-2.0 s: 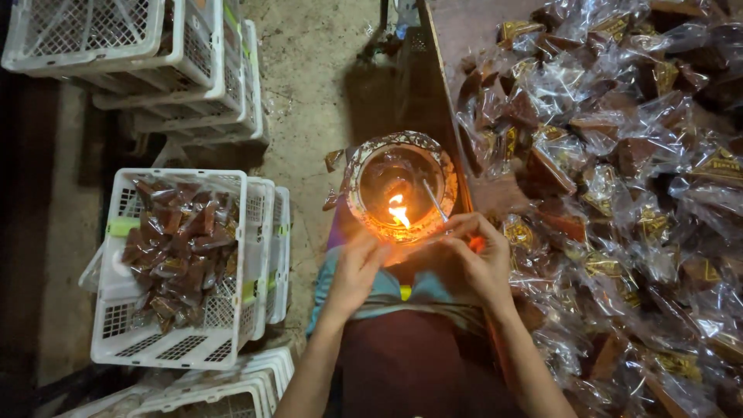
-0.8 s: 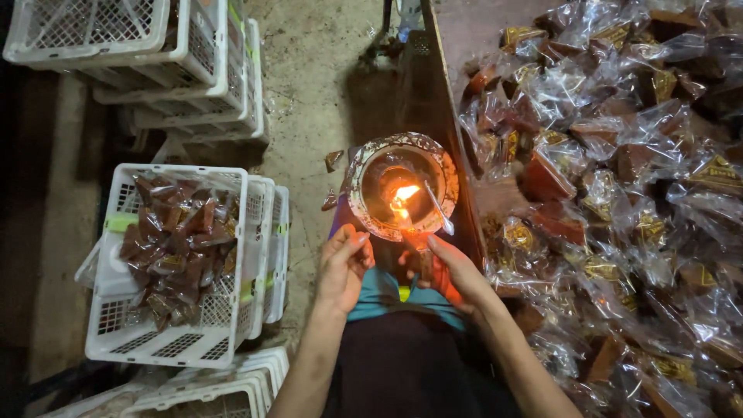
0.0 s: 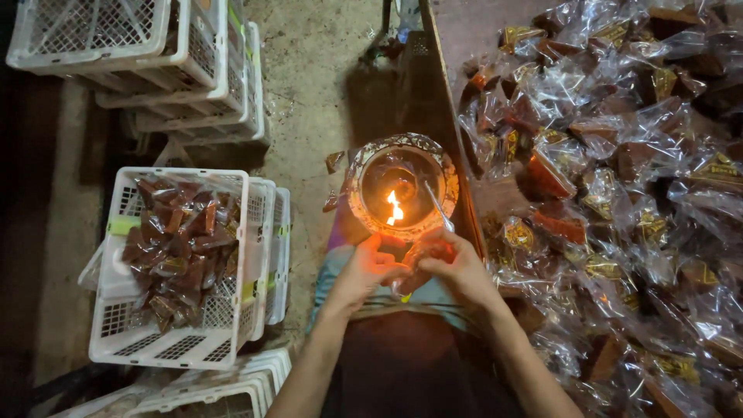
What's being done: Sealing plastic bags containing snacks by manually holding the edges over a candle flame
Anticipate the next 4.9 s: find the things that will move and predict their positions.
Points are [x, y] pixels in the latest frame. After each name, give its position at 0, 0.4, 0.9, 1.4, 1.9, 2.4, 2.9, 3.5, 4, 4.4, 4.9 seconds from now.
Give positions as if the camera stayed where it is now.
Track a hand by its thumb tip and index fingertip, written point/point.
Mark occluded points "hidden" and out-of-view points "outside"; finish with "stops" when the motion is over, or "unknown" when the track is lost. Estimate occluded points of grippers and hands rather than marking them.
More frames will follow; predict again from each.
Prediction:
brown snack in clear plastic bag: [416, 267] [391, 253] [159, 245] stops
brown snack in clear plastic bag: [549, 174] [549, 174] [546, 174] [443, 239] [418, 252] [411, 252] [408, 254] [402, 256] [421, 254] [418, 260] [397, 263]
left hand: [410, 272]/[401, 244] [390, 257]/[398, 242] [280, 233]/[312, 212] [425, 259]/[410, 213] [401, 259]/[396, 247] [393, 247]/[393, 249] [391, 252]/[367, 269] [388, 246]/[366, 264] [362, 230]/[349, 241] [367, 230]/[352, 249] [390, 235]/[389, 235]
right hand: [412, 269]/[415, 243] [432, 248]/[442, 222] [532, 202]/[559, 196] [449, 245]/[464, 205] [430, 259]/[439, 233] [431, 250]/[439, 251] [419, 260]/[432, 233] [397, 273]/[411, 232] [407, 270]/[410, 240] [416, 240]/[406, 238] [410, 271]/[393, 255]

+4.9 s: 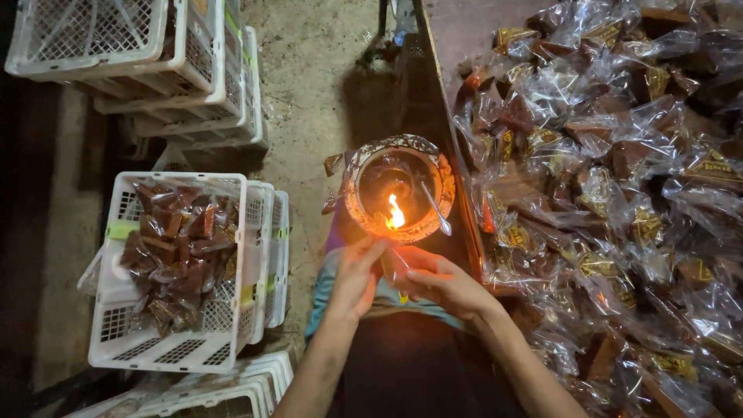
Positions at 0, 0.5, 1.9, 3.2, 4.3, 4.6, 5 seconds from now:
brown snack in clear plastic bag: [395, 265] [404, 248] [398, 260] [178, 194] stops
brown snack in clear plastic bag: hidden hidden hidden [492, 198] [416, 244] [413, 254] [409, 251]
left hand: [388, 236]/[386, 236] [374, 243]/[388, 229] [382, 235]/[390, 235] [318, 235]/[341, 221] [397, 251]/[392, 254] [404, 259]/[387, 275] [372, 235]/[356, 247]
right hand: [408, 273]/[391, 256] [426, 240]/[427, 216] [411, 254]/[412, 260] [495, 215]/[503, 192] [429, 247]/[442, 247] [433, 241]/[441, 245] [402, 273]/[409, 250]

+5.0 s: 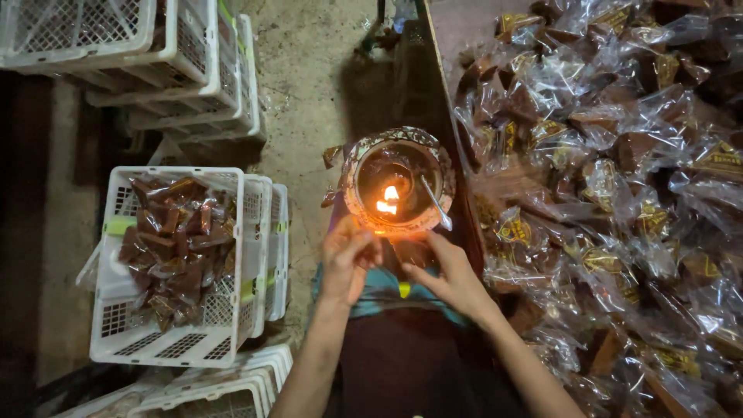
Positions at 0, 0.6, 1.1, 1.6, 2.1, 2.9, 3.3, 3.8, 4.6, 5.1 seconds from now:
brown snack in clear plastic bag: [409, 247] [408, 243] [412, 263] [324, 243] [199, 195] stops
brown snack in clear plastic bag: [562, 216] [562, 216] [562, 216] [563, 208] [564, 201] [411, 248] [406, 254] [421, 261] [418, 244] [406, 253]
left hand: [371, 231]/[355, 244] [382, 228]/[384, 228] [405, 270]/[396, 285] [300, 246]/[323, 228] [327, 238]/[347, 219] [403, 244]/[397, 244] [396, 260]/[392, 244] [403, 274]/[399, 262] [384, 243]/[378, 262] [397, 255]/[372, 268]
right hand: [402, 270]/[409, 246] [427, 240]/[407, 241] [419, 262]/[420, 224] [510, 224]/[524, 183] [600, 206]/[605, 202] [397, 288]/[428, 216] [416, 259]/[421, 259] [433, 239]/[436, 260] [435, 244]/[443, 247] [405, 271]/[414, 230]

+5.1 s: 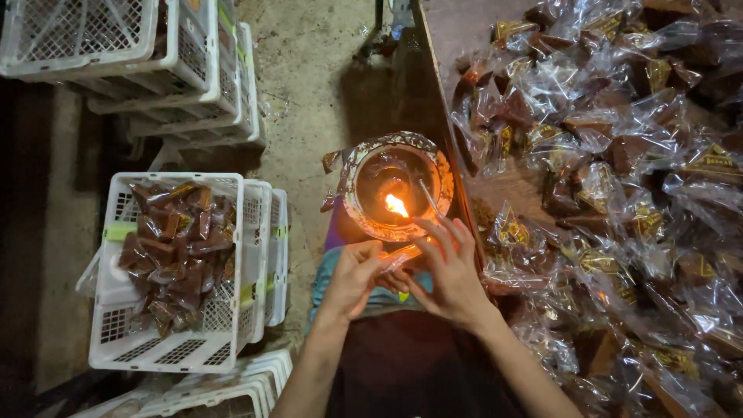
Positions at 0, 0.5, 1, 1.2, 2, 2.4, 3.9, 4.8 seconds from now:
brown snack in clear plastic bag: [402, 257] [416, 250] [424, 258] [418, 261] [404, 257] [397, 281] hidden hidden
brown snack in clear plastic bag: [511, 231] [511, 231] [511, 231] [511, 231] [511, 231] [511, 231] [463, 239] [455, 253]
left hand: [393, 258]/[369, 271] [340, 237]/[325, 247] [353, 244]/[339, 249] [352, 243]/[340, 249] [394, 249]/[391, 257] [405, 281]/[415, 252] [425, 256]/[431, 254] [458, 279]/[445, 238]
right hand: [401, 274]/[410, 234] [404, 266]/[413, 259] [430, 238]/[419, 250] [424, 241]/[407, 247] [417, 262]/[414, 234] [402, 287]/[404, 268] [448, 242]/[459, 230] [435, 267]/[450, 232]

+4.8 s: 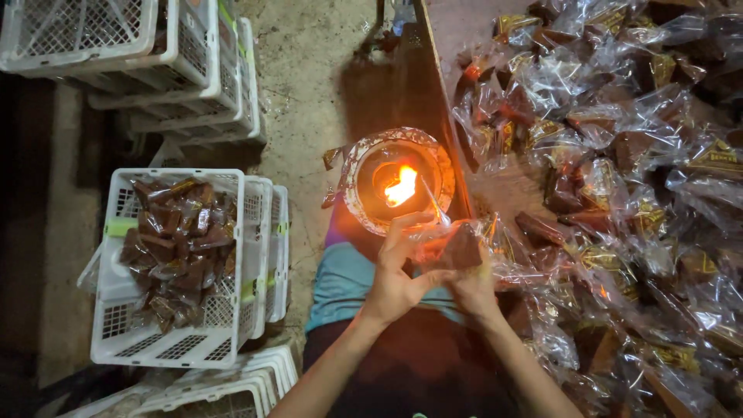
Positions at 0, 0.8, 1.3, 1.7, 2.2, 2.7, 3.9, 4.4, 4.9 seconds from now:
brown snack in clear plastic bag: [457, 250] [461, 263] [429, 235] [418, 237] [417, 236] [426, 231] [406, 237] [395, 261] [411, 259]
left hand: [460, 275]/[447, 234] [442, 263]/[456, 257] [411, 247]/[410, 244] [432, 256]/[422, 239] [397, 228]/[384, 227] [400, 235]/[393, 242] [367, 224]/[355, 243] [389, 228]/[395, 230] [420, 282]/[416, 245]
right hand: [437, 264]/[452, 228] [449, 241]/[440, 223] [442, 243]/[449, 208] [421, 255]/[429, 214] [434, 246]/[432, 242] [432, 236]/[441, 238] [417, 229]/[411, 251] [405, 256]/[399, 258] [417, 264]/[419, 236]

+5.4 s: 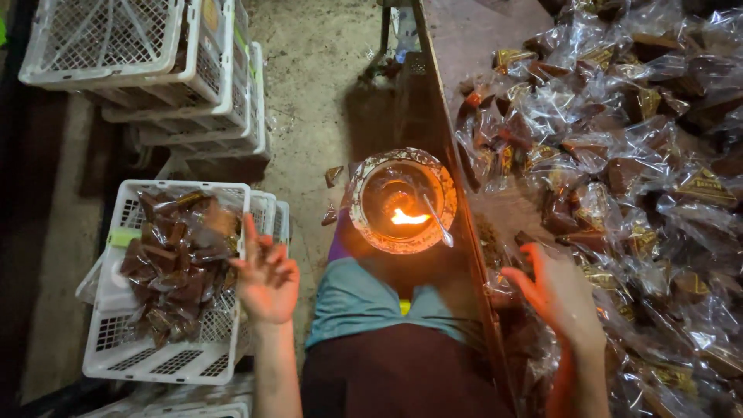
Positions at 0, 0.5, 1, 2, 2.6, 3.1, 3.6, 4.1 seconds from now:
brown snack in clear plastic bag: [532, 256] [520, 237] [503, 233] [438, 257] [420, 265] [430, 254] [431, 261] [419, 274]
left hand: [227, 253]/[248, 216] [323, 237]/[336, 231] [350, 243]/[357, 245] [458, 281]/[439, 265] [416, 275]/[396, 244] [418, 277]/[403, 252] [413, 277]/[408, 265] [408, 285]/[403, 273]
right hand: [503, 271]/[523, 254] [534, 247]/[541, 246] [496, 246]/[516, 232] [472, 269]/[468, 219] [440, 270]/[441, 230] [461, 252]/[458, 237] [458, 260]/[460, 229] [427, 277]/[431, 262]

